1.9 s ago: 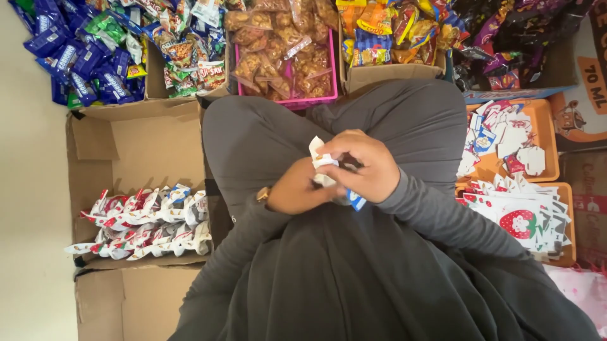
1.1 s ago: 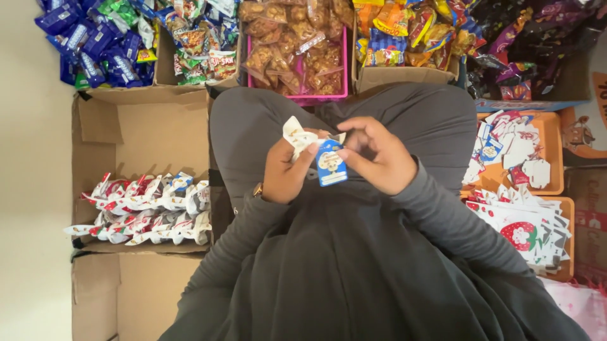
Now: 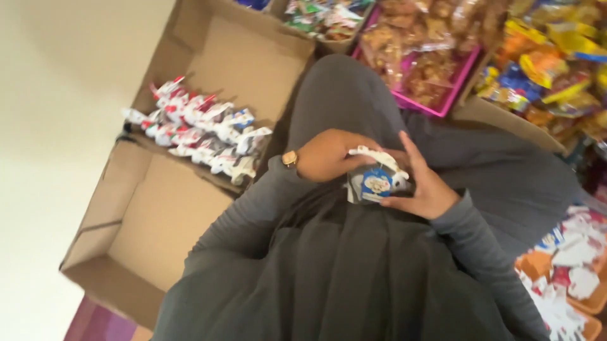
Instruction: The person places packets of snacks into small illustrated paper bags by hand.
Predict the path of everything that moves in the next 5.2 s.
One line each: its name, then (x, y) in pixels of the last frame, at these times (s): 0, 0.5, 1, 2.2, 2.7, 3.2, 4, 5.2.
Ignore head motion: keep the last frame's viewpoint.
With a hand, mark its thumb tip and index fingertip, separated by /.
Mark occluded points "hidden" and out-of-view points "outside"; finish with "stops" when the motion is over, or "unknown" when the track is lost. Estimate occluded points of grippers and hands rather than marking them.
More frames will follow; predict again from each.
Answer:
tied white goodie bag with blue tag: (374, 180) (217, 84) (197, 72) (197, 68) (191, 66) stops
left hand: (377, 162)/(381, 148) (197, 75)/(190, 69) (179, 64)/(176, 59) (189, 74)/(178, 70) (188, 76)/(161, 60) (224, 63)/(224, 55) (363, 86)/(367, 69) (361, 82)/(370, 67)
right hand: (381, 205)/(403, 131) (424, 157)/(433, 118) (513, 149)/(513, 142) (505, 145)/(510, 133) (503, 144)/(508, 131) (501, 143)/(505, 129) outside (526, 325)/(531, 333)

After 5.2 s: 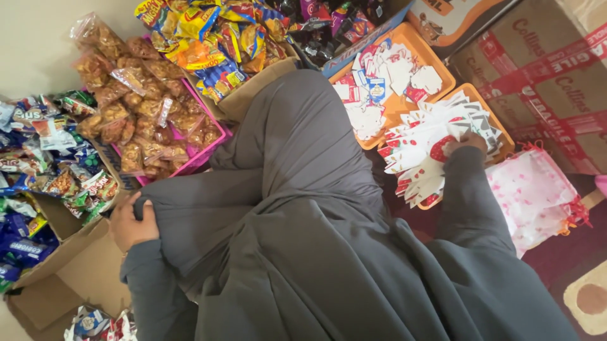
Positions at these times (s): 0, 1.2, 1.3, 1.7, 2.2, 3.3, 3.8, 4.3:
white strawberry-print bag: (438, 149) (211, 197) (207, 205) (200, 197) (192, 220) (210, 226) (216, 213) (150, 224)
left hand: (149, 203)/(138, 192) (185, 181)/(215, 185) (206, 188)/(208, 194) (200, 192)/(202, 190) (199, 213)/(187, 187) (185, 213)/(191, 187) (197, 214)/(201, 183) (131, 226)/(124, 200)
right hand: (450, 139)/(460, 138) (237, 201)/(235, 217) (239, 203)/(234, 216) (215, 202)/(224, 193) (215, 213)/(222, 209) (232, 238)/(225, 229) (219, 216)/(209, 194) (188, 174)/(178, 176)

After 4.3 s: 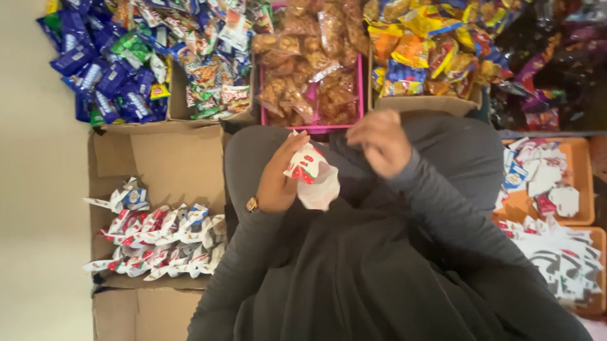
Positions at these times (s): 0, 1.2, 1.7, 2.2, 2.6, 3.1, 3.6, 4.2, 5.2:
white strawberry-print bag: (313, 174) (313, 172) (317, 198) (310, 202) (308, 214) (303, 202) (291, 165) (275, 152) (270, 196)
clear packet of brown snacks: hidden (350, 132) (317, 200) (309, 199) hidden hidden hidden hidden hidden
left hand: (295, 164)/(309, 139) (285, 160)/(306, 136) (298, 180)/(320, 157) (292, 189)/(316, 172) (304, 210)/(315, 191) (299, 187)/(298, 172) (246, 135)/(249, 110) (205, 110)/(205, 111) (209, 213)/(206, 192)
right hand: (366, 152)/(346, 145) (370, 129)/(362, 115) (322, 204)/(318, 197) (338, 213)/(315, 206) (316, 237)/(300, 231) (315, 214)/(300, 213) (291, 186)/(271, 175) (284, 173)/(259, 164) (271, 212)/(259, 195)

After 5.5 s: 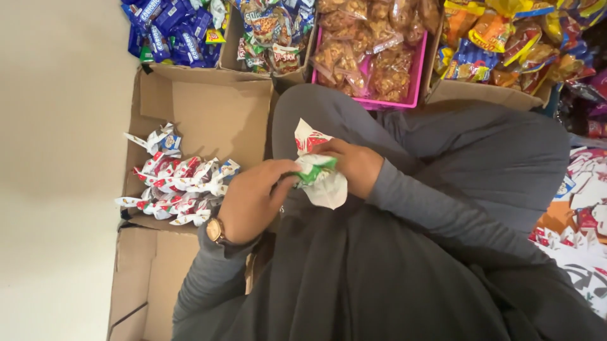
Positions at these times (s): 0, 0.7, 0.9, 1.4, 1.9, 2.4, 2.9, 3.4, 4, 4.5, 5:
green and white snack packet: (314, 170) (308, 149) (306, 156) (311, 155) (315, 153) (321, 150) (322, 152) hidden hidden hidden hidden
left hand: (295, 179)/(299, 166) (303, 151)/(290, 112) (312, 148)/(308, 138) (306, 144)/(317, 139) (317, 156)/(316, 115) (311, 172)/(324, 138) (328, 154)/(329, 138) (314, 160)/(315, 132) (321, 156)/(314, 147) (316, 152)/(308, 135) (315, 163)/(311, 136)
right hand: (321, 178)/(314, 162) (322, 169)/(318, 168) (320, 168)/(320, 168) (325, 161)/(323, 163) (319, 162)/(320, 159) (324, 165)/(323, 165) (326, 170)/(323, 173) (328, 168)/(320, 174) (326, 168)/(327, 175) (321, 176)/(325, 183) (332, 168)/(331, 174)

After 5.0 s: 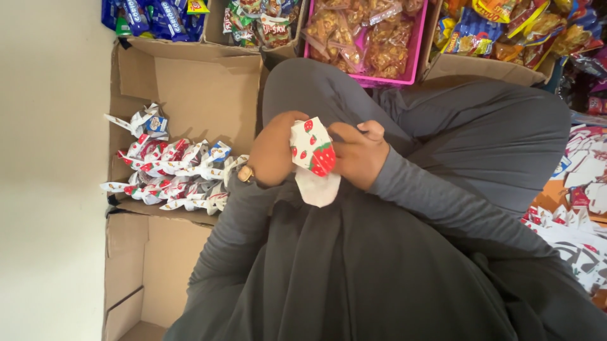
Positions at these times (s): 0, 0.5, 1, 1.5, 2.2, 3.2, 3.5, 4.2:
white strawberry-print bag: (314, 158) (300, 153) (310, 90) (301, 87) (302, 129) (305, 152) (305, 153) (303, 166)
clear packet of brown snacks: hidden hidden (304, 93) (297, 89) (298, 119) hidden hidden hidden
green and white snack packet: hidden (288, 143) (292, 80) (285, 79) (283, 117) (296, 130) (297, 162) (290, 157)
blue snack packet: hidden hidden hidden hidden (166, 56) (280, 136) (305, 153) hidden
left hand: (308, 148)/(304, 119) (281, 114)/(302, 98) (231, 52)/(225, 38) (199, 36)/(189, 33) (161, 58)/(152, 47) (299, 143)/(311, 135) (298, 142)/(311, 142) (250, 146)/(237, 96)
right hand: (326, 153)/(326, 159) (320, 156)/(307, 153) (321, 119)/(309, 103) (314, 106)/(302, 96) (316, 143)/(307, 124) (315, 176)/(308, 162) (318, 177)/(311, 162) (313, 179)/(312, 166)

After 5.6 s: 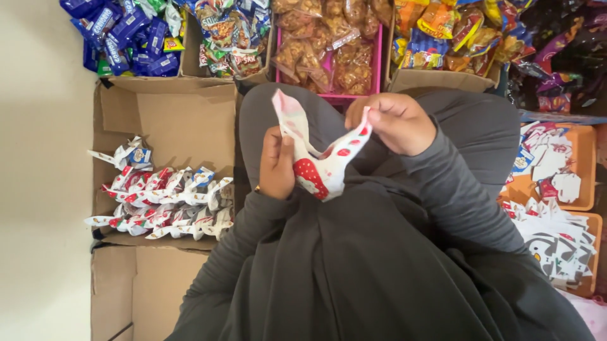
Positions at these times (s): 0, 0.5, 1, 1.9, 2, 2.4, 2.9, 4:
white strawberry-print bag: (318, 170) (333, 182) (342, 161) (379, 155) (379, 157) (392, 161) (412, 156) (428, 154)
left hand: (284, 136)/(291, 135) (304, 138)/(312, 138) (307, 133)/(307, 127) (365, 142)/(368, 135) (361, 135)/(366, 132) (359, 122)/(386, 134) (407, 128)/(412, 129) (410, 130)/(413, 112)
right hand: (367, 115)/(359, 128) (381, 119)/(374, 79) (362, 129)/(360, 126) (424, 114)/(426, 108) (423, 119)/(416, 105) (436, 116)/(428, 117) (459, 113)/(463, 110) (495, 164)/(494, 167)

